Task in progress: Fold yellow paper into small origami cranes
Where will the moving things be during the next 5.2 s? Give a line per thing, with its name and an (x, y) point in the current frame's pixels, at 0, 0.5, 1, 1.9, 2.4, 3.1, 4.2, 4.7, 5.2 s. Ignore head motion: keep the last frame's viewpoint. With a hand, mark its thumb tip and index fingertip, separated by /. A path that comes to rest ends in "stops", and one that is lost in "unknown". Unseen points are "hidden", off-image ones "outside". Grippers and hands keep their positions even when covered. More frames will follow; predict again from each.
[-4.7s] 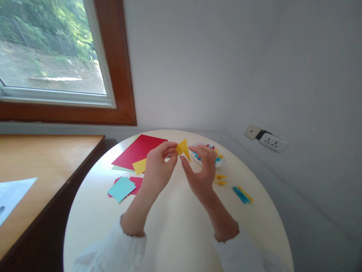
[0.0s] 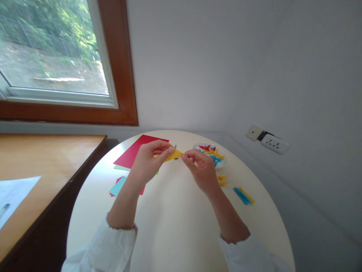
left hand: (176, 149)/(174, 153) (174, 154)/(172, 158) (175, 152)/(174, 156) (176, 154)/(175, 157) (178, 155)/(177, 159) (174, 152)/(172, 155) (170, 154)/(170, 153) (174, 154)/(173, 157) (174, 152)/(173, 154)
right hand: (182, 156)/(181, 159) (187, 152)/(185, 154) (182, 155)/(183, 159) (182, 156)/(183, 159) (181, 158)/(181, 158) (182, 158)/(182, 160) (181, 157)/(179, 147) (178, 161)/(176, 158) (182, 157)/(181, 157)

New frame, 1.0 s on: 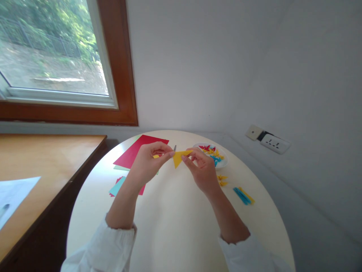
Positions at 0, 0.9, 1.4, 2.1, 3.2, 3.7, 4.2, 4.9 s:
partly folded yellow origami paper: (179, 157) (180, 156) (181, 158) (178, 157) (172, 158) (171, 161) (175, 156) (177, 158)
right hand: (182, 156)/(183, 159) (182, 156)/(182, 159) (181, 158)/(180, 159) (181, 158)/(182, 160) (181, 158)/(179, 147) (177, 161)/(176, 158) (181, 157)/(181, 157) (178, 160)/(180, 159)

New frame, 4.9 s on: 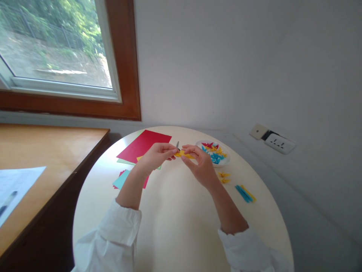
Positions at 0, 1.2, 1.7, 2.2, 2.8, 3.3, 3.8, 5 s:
partly folded yellow origami paper: (181, 154) (190, 195) (190, 196) (192, 198) stops
left hand: (181, 151)/(180, 154) (182, 213)/(188, 204) (183, 213)/(188, 202) (183, 213)/(189, 203) (182, 212)/(188, 201) (183, 212)/(188, 203) (181, 209)/(189, 205) (183, 195)/(182, 200)
right hand: (182, 156)/(184, 155) (192, 196)/(191, 198) (192, 194)/(192, 197) (195, 199)/(191, 199) (191, 195)/(192, 199) stops

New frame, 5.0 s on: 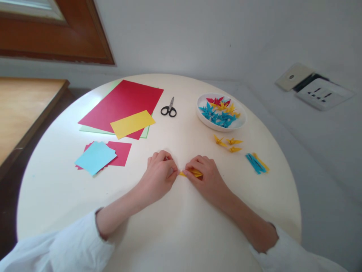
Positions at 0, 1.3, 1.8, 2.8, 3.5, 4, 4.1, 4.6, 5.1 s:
left hand: (176, 170)/(176, 175) (175, 169)/(175, 172) (177, 170)/(176, 172) (176, 202)/(185, 192) (178, 201)/(185, 192) (181, 205)/(189, 193) (181, 206)/(188, 194) (185, 206)/(188, 194) (186, 207)/(190, 194)

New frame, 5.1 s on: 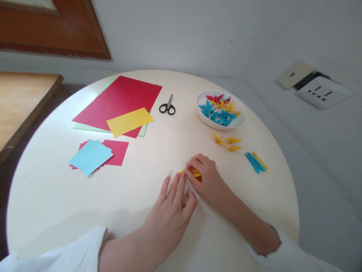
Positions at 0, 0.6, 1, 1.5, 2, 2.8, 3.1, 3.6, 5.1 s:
partly folded yellow origami paper: (191, 173) (190, 172) (189, 172) (189, 171) (188, 173) (185, 170) (179, 171) stops
left hand: (184, 207)/(189, 193) (183, 203)/(187, 190) (184, 200)/(188, 183) (186, 202)/(190, 188) (185, 201)/(189, 188) (180, 182)/(185, 173) (175, 172)/(179, 168) (172, 171)/(176, 175) (177, 167)/(175, 171)
right hand: (188, 169)/(187, 174) (190, 168)/(190, 172) (190, 168)/(189, 172) (189, 168)/(189, 171) (192, 167)/(193, 169) (191, 170)/(189, 173) (186, 169)/(182, 172) (186, 171)/(184, 174) (186, 168)/(187, 172)

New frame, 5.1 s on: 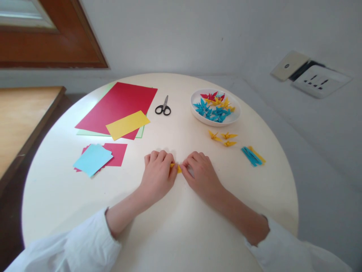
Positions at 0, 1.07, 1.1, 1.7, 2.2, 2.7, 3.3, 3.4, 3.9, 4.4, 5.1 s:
partly folded yellow origami paper: (178, 168) (178, 169) (178, 169) (179, 168) (177, 167) (178, 168) (171, 156) (169, 151) (166, 150) (167, 152) (166, 155)
left hand: (174, 164)/(172, 169) (174, 164)/(172, 167) (174, 164)/(172, 167) (175, 164)/(172, 166) (174, 164)/(172, 166) (173, 163)/(173, 163) (165, 156)/(167, 158) (162, 152)/(164, 154) (163, 153)/(159, 154) (170, 159)/(161, 155) (165, 159)/(159, 153)
right hand: (183, 165)/(184, 170) (185, 165)/(186, 170) (185, 165)/(186, 170) (189, 165)/(189, 171) (185, 174)/(178, 168) (188, 176)/(182, 171) (189, 163)/(188, 161) (183, 162)/(188, 158) (171, 149)/(171, 148) (173, 152)/(169, 153) (171, 157)/(163, 156)

